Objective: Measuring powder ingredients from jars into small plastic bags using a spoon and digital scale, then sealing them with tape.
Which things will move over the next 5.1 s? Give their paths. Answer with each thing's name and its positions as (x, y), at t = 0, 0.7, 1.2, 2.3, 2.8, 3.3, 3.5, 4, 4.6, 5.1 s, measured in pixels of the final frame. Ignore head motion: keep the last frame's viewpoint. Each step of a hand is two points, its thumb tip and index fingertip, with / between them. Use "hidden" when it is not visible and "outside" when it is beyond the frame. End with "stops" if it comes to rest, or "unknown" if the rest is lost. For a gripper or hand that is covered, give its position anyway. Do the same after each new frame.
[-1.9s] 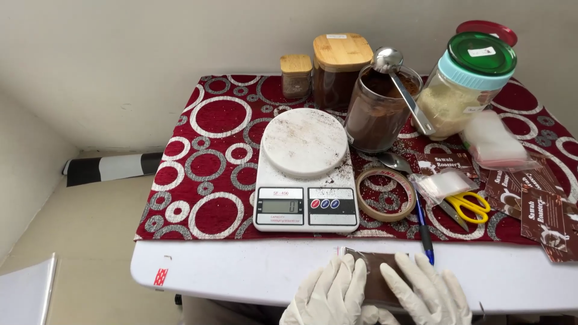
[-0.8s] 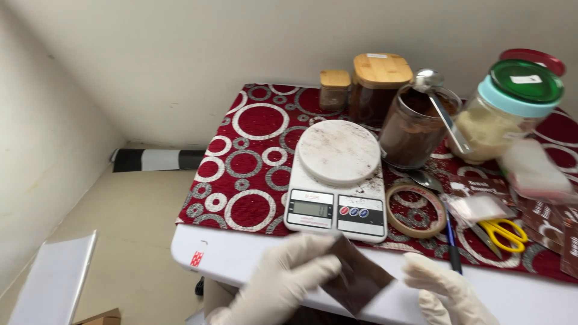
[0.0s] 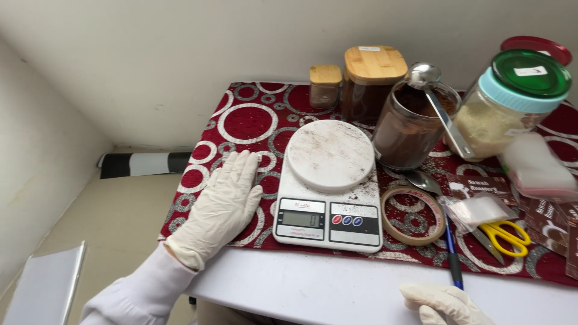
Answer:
green jar lid: (531, 73) (531, 73) (525, 66) (554, 38) (456, 77) (416, 104) (427, 102) stops
metal measuring scoop: (437, 105) (437, 105) (437, 105) (454, 95) (380, 36) (377, 59) (372, 63) (367, 68) stops
light blue jar lid: (517, 95) (517, 95) (517, 95) (517, 95) (517, 95) (517, 95) (517, 95) (521, 74) (575, 159) (541, 192)
clear pack of small zip bags: (479, 211) (479, 211) (479, 211) (479, 211) (479, 211) (479, 211) (479, 211) (479, 211) (479, 211) (442, 206)
left hand: (258, 188)/(256, 156) (305, 123)/(295, 99) (294, 122)/(294, 126) (489, 140)/(473, 136) (361, 62)/(395, 39) (361, 81)/(389, 65) (355, 94)/(379, 81) (369, 115)/(371, 81) (374, 157)/(377, 118) (404, 211)/(417, 180)
right hand: (421, 311)/(408, 290) (394, 287)/(397, 291) (494, 83)/(536, 25) (531, 47)/(544, 4) (441, 91)/(442, 48) (401, 126)/(398, 76) (472, 71)/(473, 31) (486, 94)/(506, 57) (535, 178)/(568, 151) (474, 231)/(445, 187)

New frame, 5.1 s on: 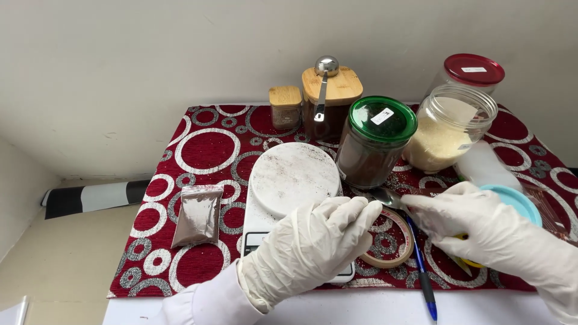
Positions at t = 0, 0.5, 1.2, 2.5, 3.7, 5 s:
clear pack of small zip bags: (408, 219) (369, 217) (372, 217) (367, 224) hidden (452, 219)
left hand: (368, 232)/(377, 201) (364, 229)/(355, 186) (363, 220)/(354, 193) (356, 222)/(362, 185) (363, 227)/(349, 172) (358, 236)/(355, 235)
right hand: (438, 238)/(407, 197) (373, 252)/(388, 203) (387, 220)/(385, 220) (375, 230)/(375, 228) (473, 220)/(469, 206) (356, 246)/(357, 242)

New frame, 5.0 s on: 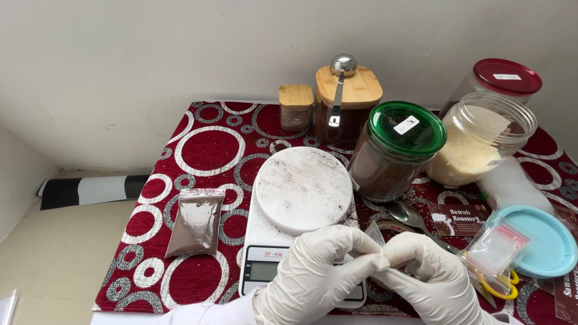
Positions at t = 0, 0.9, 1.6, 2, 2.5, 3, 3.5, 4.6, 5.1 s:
small zip bag for pale granules: (375, 240) (376, 233) (376, 248) (379, 243) hidden hidden hidden (386, 256) (387, 261)
left hand: (384, 261)/(380, 259) (379, 259)/(377, 250) (379, 259)/(372, 251) (394, 264)/(384, 228) (394, 253)/(393, 229) (395, 257)/(393, 230) (393, 261)/(399, 236) (392, 260)/(387, 230) (401, 269)/(394, 235)
right hand: (378, 268)/(379, 263) (386, 256)/(385, 252) (383, 259)/(380, 257) (392, 245)/(391, 248) (387, 255)/(384, 247) (391, 252)/(382, 239) (387, 255)/(385, 259) (492, 224)/(524, 182) (471, 264)/(448, 235)

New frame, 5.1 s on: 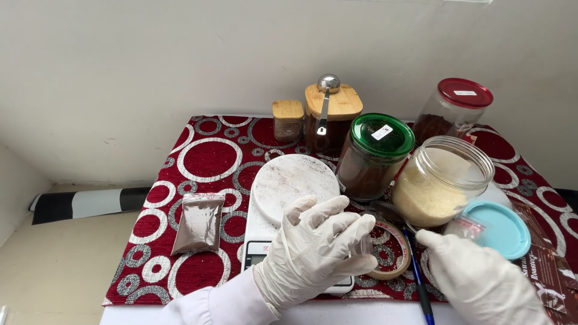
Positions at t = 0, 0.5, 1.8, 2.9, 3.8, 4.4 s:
small zip bag for pale granules: (364, 246) (362, 243) (431, 157) (442, 154) (445, 154) (437, 146)
long metal spoon: (404, 227) (491, 236) (511, 127) hidden (513, 111) (460, 129)
left hand: (376, 253)/(368, 222) (370, 251)/(365, 223) (451, 163)/(436, 140) (465, 161)/(442, 141) (460, 163)/(437, 152) (459, 159)/(432, 147)
right hand: (441, 256)/(421, 231) (533, 276)/(557, 284) (544, 89)/(526, 104) unknown

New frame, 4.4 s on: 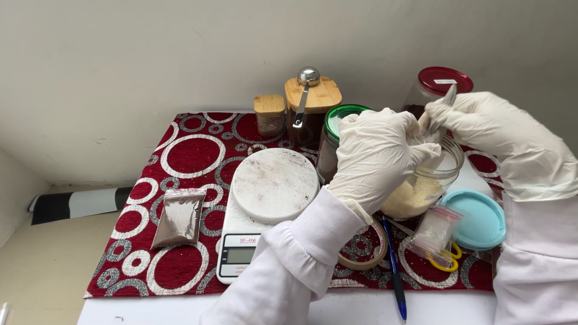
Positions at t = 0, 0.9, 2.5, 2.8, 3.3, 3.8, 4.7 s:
long metal spoon: (438, 122) (490, 97) hidden (461, 120) (458, 118) (497, 95) (494, 97)
left hand: (438, 153)/(412, 141) (435, 157)/(411, 143) (440, 157)/(410, 149) (448, 155)/(426, 137) (436, 152)/(410, 143) stops
right hand: (430, 100)/(428, 132) (549, 44)/(524, 67) unknown

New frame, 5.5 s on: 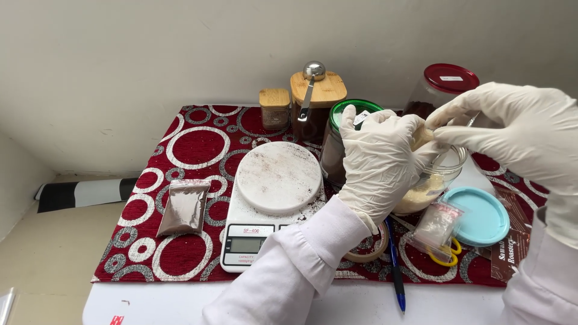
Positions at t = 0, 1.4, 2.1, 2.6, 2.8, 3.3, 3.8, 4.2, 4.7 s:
small zip bag for pale granules: (423, 138) (427, 139) (422, 141) (397, 187) (351, 215) (339, 243) (340, 234) (342, 238) (337, 240)
left hand: (443, 140)/(418, 138) (425, 124)/(415, 129) (432, 128)/(412, 129) (397, 175)/(378, 174) (349, 210)/(344, 204) (332, 226)/(330, 230) (331, 225)/(329, 226) (341, 232)/(336, 228) (336, 232)/(323, 233)
right hand: (434, 134)/(428, 121) (449, 120)/(432, 115) (432, 125)/(433, 128) (406, 173)/(404, 173) (360, 207)/(359, 208) (349, 227)/(344, 232) (354, 230)/(348, 228) (353, 232)/(350, 235) (347, 235)/(341, 237)

